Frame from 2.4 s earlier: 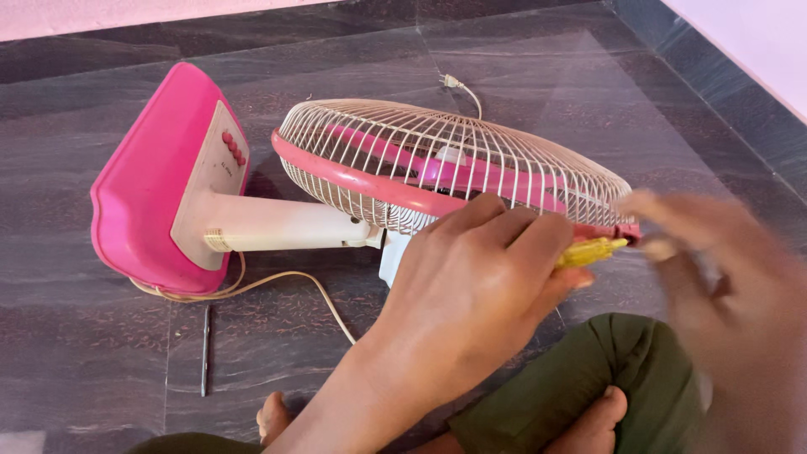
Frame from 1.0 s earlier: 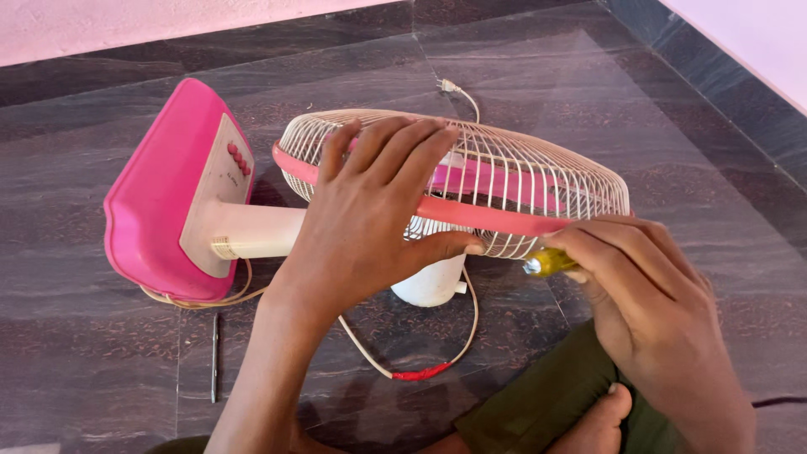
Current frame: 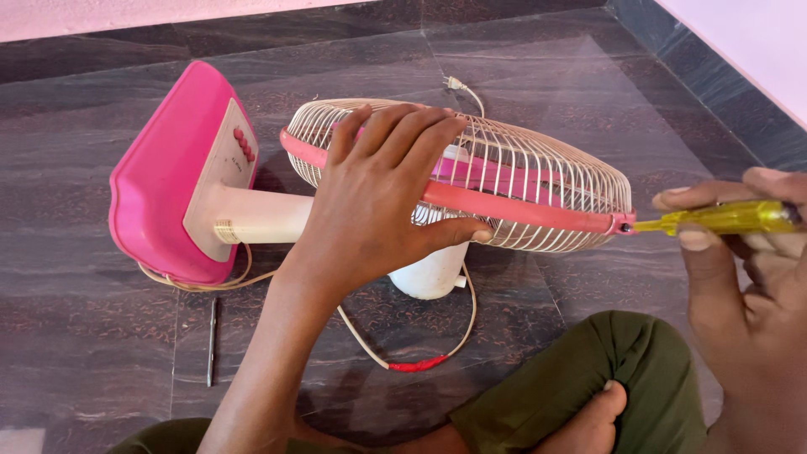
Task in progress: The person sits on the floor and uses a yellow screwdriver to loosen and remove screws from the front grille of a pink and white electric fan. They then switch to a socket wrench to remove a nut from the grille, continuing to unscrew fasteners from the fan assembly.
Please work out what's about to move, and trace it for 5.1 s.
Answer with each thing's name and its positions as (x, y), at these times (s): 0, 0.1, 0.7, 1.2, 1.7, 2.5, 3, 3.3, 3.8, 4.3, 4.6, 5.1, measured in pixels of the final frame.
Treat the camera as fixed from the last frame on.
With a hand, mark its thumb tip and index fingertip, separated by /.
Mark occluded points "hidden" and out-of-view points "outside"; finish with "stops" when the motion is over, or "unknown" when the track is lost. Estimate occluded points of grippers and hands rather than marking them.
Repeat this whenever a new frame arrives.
pink and white table fan: (431, 199) (430, 199) (431, 200) (401, 198) (415, 185) (428, 148) (428, 148) (413, 207) (404, 211) stops
yellow screwdriver: (712, 221) (708, 223) (728, 230) (673, 190) (664, 152) (687, 97) (567, 182) (578, 198) (569, 211) (563, 201) stops
left hand: (475, 230)/(457, 119) (478, 233)/(456, 119) (487, 232)/(459, 114) (159, 178)/(107, 169) (178, 235)/(145, 240) (602, 165)/(575, 66) (568, 186)/(541, 169) (574, 209)/(554, 187) (563, 226)/(536, 205) (556, 210)/(534, 194) (557, 209)/(531, 195) (564, 205)/(535, 191)
right hand: (681, 217)/(705, 190) (680, 223)/(714, 189) (741, 209)/(751, 189) (667, 201)/(678, 176) (661, 162)/(668, 138) (680, 102)/(685, 71) (670, 143)/(708, 82) (623, 138)/(596, 130) (608, 146)/(581, 133) stops

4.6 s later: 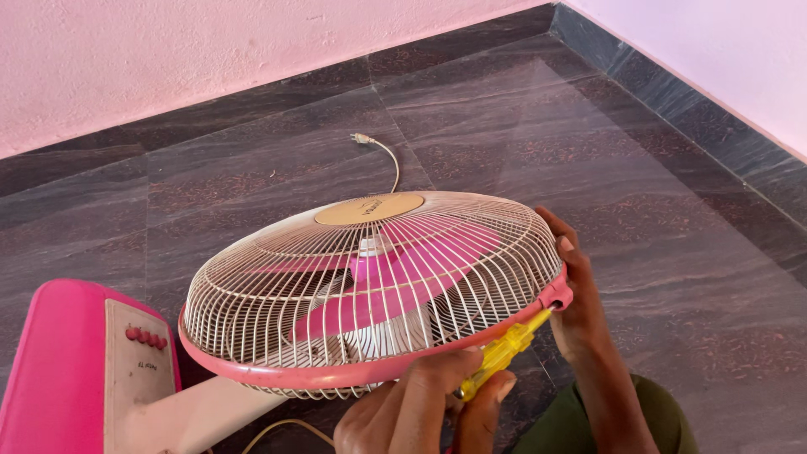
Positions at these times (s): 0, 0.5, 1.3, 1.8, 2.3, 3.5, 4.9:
pink and white table fan: (334, 343) (334, 343) (333, 336) (347, 329) (351, 318) (320, 339) (320, 339)
yellow screwdriver: (508, 348) (497, 349) (499, 418) outside (426, 453) outside outside
left hand: (496, 383)/(462, 363) (502, 382)/(464, 362) (519, 371)/(483, 344) outside/(456, 447) (419, 414)/(405, 403) outside outside
right hand: (563, 242)/(535, 216) (561, 242)/(536, 216) (568, 242)/(538, 210) (592, 234)/(556, 206) (608, 246)/(573, 225) outside outside

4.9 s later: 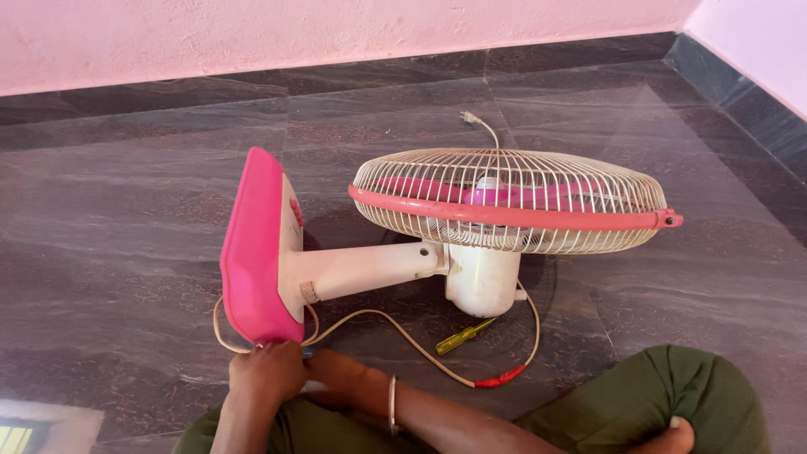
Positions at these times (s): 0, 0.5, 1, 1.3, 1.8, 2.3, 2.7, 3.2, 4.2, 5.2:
pink and white table fan: (454, 223) (454, 223) (454, 223) (454, 223) (454, 223) (458, 229) (456, 228) (460, 224) (461, 221) (478, 222)
thin metal screwdriver shaft: hidden hidden (364, 335) (462, 305) (636, 221) (685, 194) (682, 200) (676, 205) (668, 210) (689, 207)
left hand: (291, 362)/(292, 362) (298, 350)/(295, 351) (353, 342)/(349, 334) (433, 311)/(431, 303) (592, 213)/(591, 214) (622, 233)/(616, 234) (612, 240)/(612, 233) (604, 237)/(601, 232) (621, 243)/(614, 228) (599, 237)/(602, 225)
right hand: (296, 396)/(290, 383) (320, 375)/(321, 369) (383, 344)/(386, 335) (482, 319)/(470, 305) (701, 225)/(697, 211) (682, 223)/(668, 194) (681, 223)/(663, 197) (677, 221)/(660, 196) (667, 229)/(653, 198) (636, 239)/(661, 194)

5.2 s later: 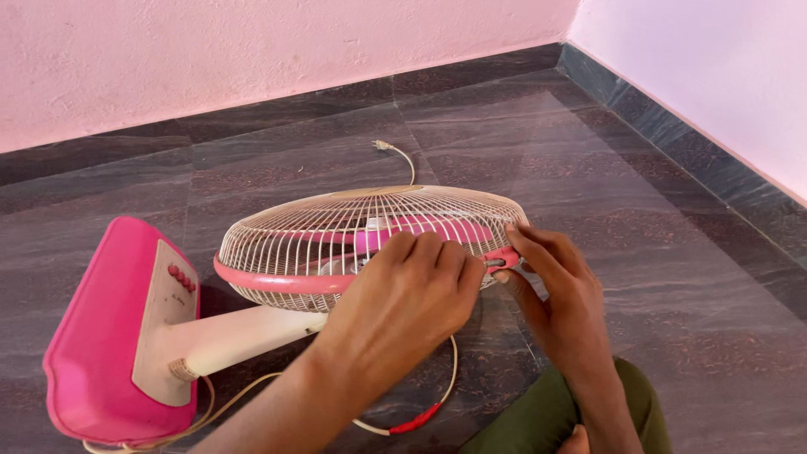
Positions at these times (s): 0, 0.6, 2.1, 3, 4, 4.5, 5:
pink and white table fan: (334, 280) (328, 281) (317, 272) (302, 259) (253, 293) stops
thin metal screwdriver shaft: (489, 264) (473, 267) (452, 278) (453, 272) (445, 276) (446, 274) (439, 276)
left hand: (444, 286)/(443, 275) (425, 288)/(424, 276) (398, 327)/(411, 288) (386, 300)/(400, 271) (387, 311)/(395, 281) (388, 309)/(393, 281) (395, 293)/(400, 273)
right hand: (498, 274)/(511, 229) (484, 287)/(494, 230) (481, 277)/(481, 264) (524, 261)/(517, 249) (429, 279)/(428, 265) (441, 276)/(446, 271) (494, 326)/(485, 317)

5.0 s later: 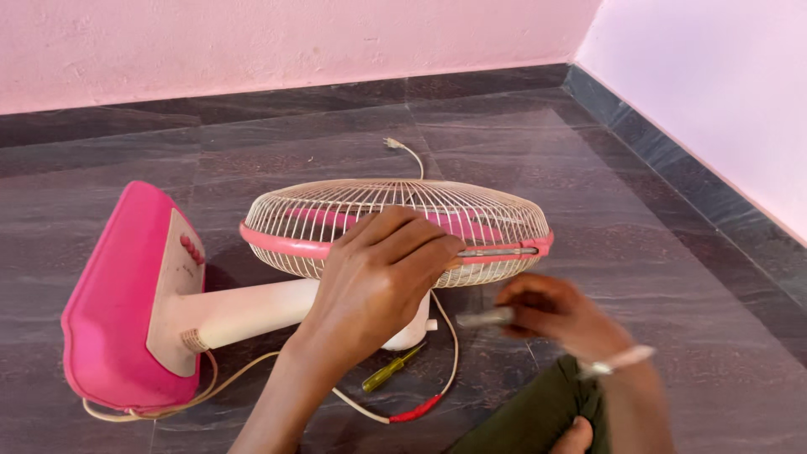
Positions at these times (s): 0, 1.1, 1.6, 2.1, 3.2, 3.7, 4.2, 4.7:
thin metal screwdriver shaft: (492, 252) (481, 255) (482, 256) (481, 252) (477, 260) (501, 256) (525, 251) (508, 256)
gray tubular socket wrench: (485, 318) (526, 264) (519, 246) (509, 221) (499, 222) (496, 223) (498, 225) (474, 221)
left hand: (447, 267)/(455, 248) (457, 269)/(466, 247) (461, 268)/(465, 252) (469, 268)/(463, 248) (509, 263)/(486, 217) (500, 254)/(481, 225) (504, 252)/(483, 219) (493, 250)/(465, 215)
right hand: (515, 318)/(505, 309) (571, 278)/(557, 270) (529, 242)/(535, 204) (517, 222)/(521, 181) (503, 224)/(523, 202) (508, 226)/(520, 197) (538, 227)/(533, 207) (512, 267)/(515, 250)

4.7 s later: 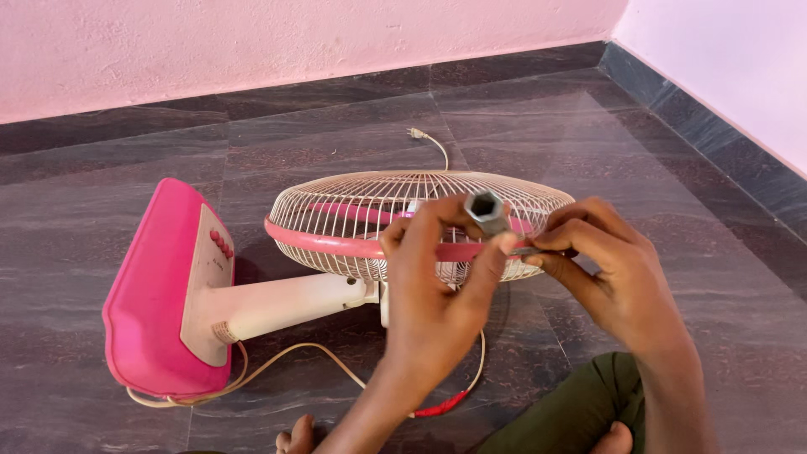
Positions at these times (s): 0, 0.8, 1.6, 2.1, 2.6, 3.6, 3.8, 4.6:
pink and white table fan: (366, 250) (365, 219) (377, 225) (381, 239) (371, 237) (389, 244) (392, 248) (387, 207)
thin metal screwdriver shaft: (527, 251) (510, 251) (512, 250) (523, 249) (524, 244) (554, 244) (561, 244) hidden
gray tubular socket wrench: (489, 216) (447, 247) (456, 249) (503, 253) (494, 244) hidden hidden (506, 260)
left hand: (509, 246)/(480, 209) (462, 269)/(450, 230) (481, 269)/(458, 238) (500, 275)/(504, 241) (512, 249)/(469, 251) (492, 258)/(489, 242) (497, 256)/(494, 243) (523, 289)/(466, 260)
right hand: (531, 263)/(535, 245) (532, 262)/(547, 256) (528, 262)/(544, 254) (527, 260)/(540, 250) (526, 258)/(539, 248) (531, 265)/(538, 245) (536, 261)/(530, 236) (520, 278)/(516, 246)

